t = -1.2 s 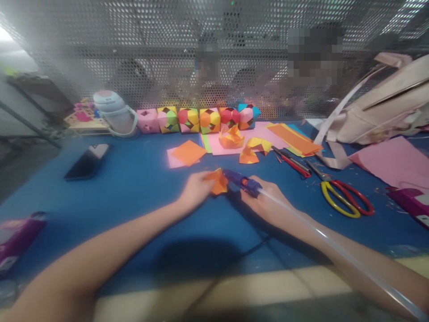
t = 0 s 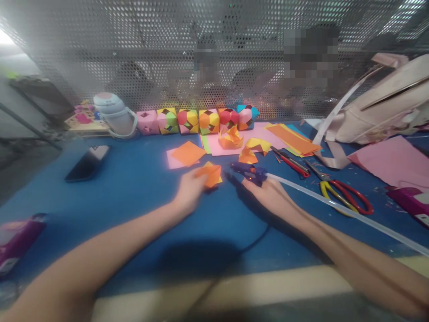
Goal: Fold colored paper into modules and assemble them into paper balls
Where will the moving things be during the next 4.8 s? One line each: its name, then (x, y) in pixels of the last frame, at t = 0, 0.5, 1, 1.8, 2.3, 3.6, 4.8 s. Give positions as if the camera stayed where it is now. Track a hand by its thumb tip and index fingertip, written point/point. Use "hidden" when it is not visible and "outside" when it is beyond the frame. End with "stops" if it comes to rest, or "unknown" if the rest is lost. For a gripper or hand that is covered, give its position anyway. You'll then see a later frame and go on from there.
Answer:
orange and yellow folded paper module: (211, 175) (221, 187) (234, 204) (235, 207) (234, 208) (229, 200) (220, 186)
left hand: (210, 177)/(214, 171) (219, 189)/(223, 183) (231, 204)/(233, 198) (231, 198)/(232, 198) (235, 196)/(231, 200) (228, 195)/(226, 194) (221, 180)/(221, 179)
right hand: (245, 179)/(241, 182) (253, 192)/(270, 202) (236, 198)/(237, 199) (240, 198)/(239, 199) (242, 200)/(236, 200) (236, 195)/(241, 200) (250, 196)/(258, 206)

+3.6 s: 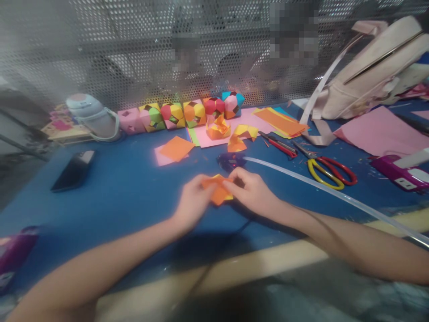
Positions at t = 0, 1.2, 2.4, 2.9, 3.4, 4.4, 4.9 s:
blue hot glue gun: (232, 161) (233, 164) (231, 176) (231, 177) (231, 176) (234, 174) (239, 164)
orange and yellow folded paper module: (219, 190) (209, 178) (208, 180) (208, 180) (208, 179) (208, 178) (206, 175)
left hand: (217, 184)/(216, 184) (209, 171)/(210, 170) (207, 172)/(210, 174) (207, 172)/(211, 174) (207, 172)/(211, 173) (207, 172)/(211, 173) (205, 170)/(207, 170)
right hand: (224, 183)/(230, 188) (238, 183)/(247, 192) (227, 183)/(230, 184) (227, 183)/(232, 185) (228, 183)/(233, 185) (230, 180)/(236, 185) (233, 172)/(225, 167)

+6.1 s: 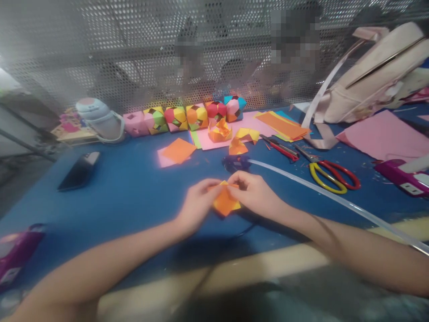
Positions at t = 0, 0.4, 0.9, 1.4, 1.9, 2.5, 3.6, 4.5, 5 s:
blue hot glue gun: (237, 164) (237, 164) (237, 164) (237, 164) (237, 164) (237, 164) (237, 164) (242, 162) (232, 179)
orange and yellow folded paper module: (226, 199) (225, 199) (225, 200) (226, 202) (225, 200) (227, 201) (220, 196) (208, 179) (209, 183)
left hand: (222, 188)/(224, 188) (219, 188)/(221, 190) (224, 185)/(221, 192) (221, 188)/(220, 192) (221, 186)/(221, 192) (224, 191)/(228, 192) (221, 186)/(222, 185) (206, 173)/(208, 172) (207, 174)/(210, 174)
right hand: (229, 188)/(230, 191) (229, 190)/(226, 189) (230, 189)/(227, 195) (227, 189)/(226, 192) (229, 184)/(229, 193) (229, 186)/(228, 194) (226, 186)/(228, 192) (236, 172)/(231, 169) (230, 186)/(233, 187)

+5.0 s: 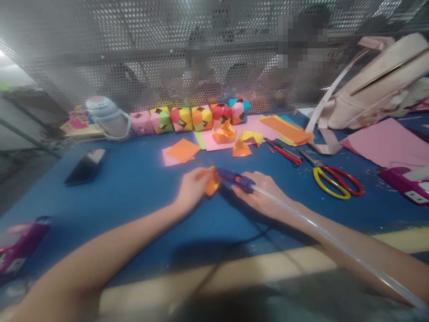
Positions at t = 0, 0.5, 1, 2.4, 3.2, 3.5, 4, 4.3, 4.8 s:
blue hot glue gun: (237, 180) (237, 181) (237, 180) (247, 166) (242, 165) stops
orange and yellow folded paper module: (212, 182) (213, 182) (213, 183) (211, 179) (219, 190) (225, 198) stops
left hand: (211, 174)/(214, 174) (211, 174)/(215, 175) (212, 175)/(215, 175) (211, 172)/(212, 174) (222, 181)/(217, 182) (226, 188)/(223, 189) (220, 187)/(223, 191) (222, 190)/(224, 194) (223, 185)/(223, 190)
right hand: (233, 186)/(236, 188) (234, 187)/(238, 188) (234, 186)/(240, 189) (241, 173)/(237, 179) (248, 185)/(265, 196) (231, 190)/(232, 190) (234, 191)/(230, 191) (233, 189)/(233, 194) (233, 184)/(232, 183)

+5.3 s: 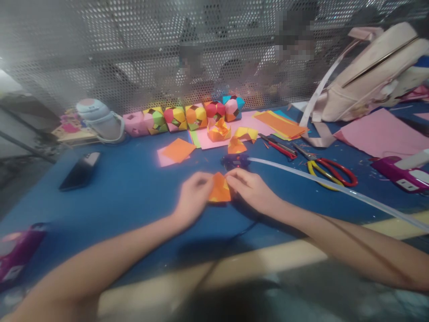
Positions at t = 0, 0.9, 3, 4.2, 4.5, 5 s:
blue hot glue gun: (236, 162) (236, 162) (110, 172) (114, 166) stops
orange and yellow folded paper module: (219, 190) (219, 191) (54, 297) (221, 172) (224, 159) (226, 178)
orange and yellow folded paper module: (236, 146) (236, 146) (236, 146) (235, 146) (243, 148) (247, 161)
left hand: (215, 181)/(215, 185) (219, 183)/(223, 188) (74, 279)/(41, 301) (221, 169)/(225, 171) (224, 160)/(225, 155) (227, 187)/(231, 163)
right hand: (226, 180)/(226, 185) (224, 187)/(228, 193) (95, 175)/(109, 178) (238, 145)/(237, 143) (247, 144)/(249, 147) (257, 173)/(251, 166)

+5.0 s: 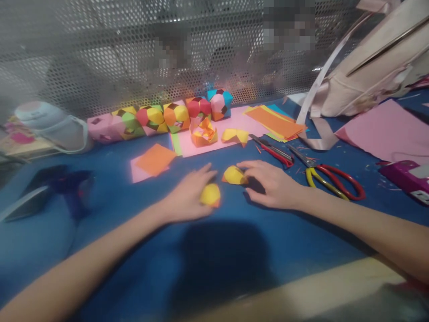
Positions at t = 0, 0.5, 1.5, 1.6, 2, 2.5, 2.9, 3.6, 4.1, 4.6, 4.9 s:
orange and yellow folded paper module: (210, 195) (214, 202) (212, 183) (211, 182) (212, 181) (214, 180) (213, 180) (214, 190) (213, 187) (213, 189) (214, 185)
orange and yellow folded paper module: (234, 175) (237, 177) (238, 179) (239, 177) (235, 178) (232, 180) (234, 179) (230, 185) stops
joined pair of yellow paper modules: (235, 136) (235, 136) (235, 136) (235, 136) (235, 136) (235, 136) (235, 136) (235, 136) (227, 136) (241, 160) (237, 161)
left hand: (213, 206)/(217, 176) (214, 214)/(221, 187) (214, 193)/(211, 175) (213, 191)/(209, 173) (215, 190)/(211, 173) (217, 191)/(213, 172) (212, 187)/(209, 167) (208, 182)/(210, 176) (215, 191)/(214, 175) (218, 199)/(213, 171) (207, 197)/(218, 176)
right hand: (247, 189)/(240, 181) (239, 185)/(231, 172) (241, 188)/(234, 171) (242, 187)/(235, 169) (236, 187)/(230, 170) (232, 191)/(225, 169) (235, 191)/(229, 169) (241, 171)/(235, 159) (225, 141)/(226, 134) (237, 157)/(231, 155) (246, 161)/(242, 149)

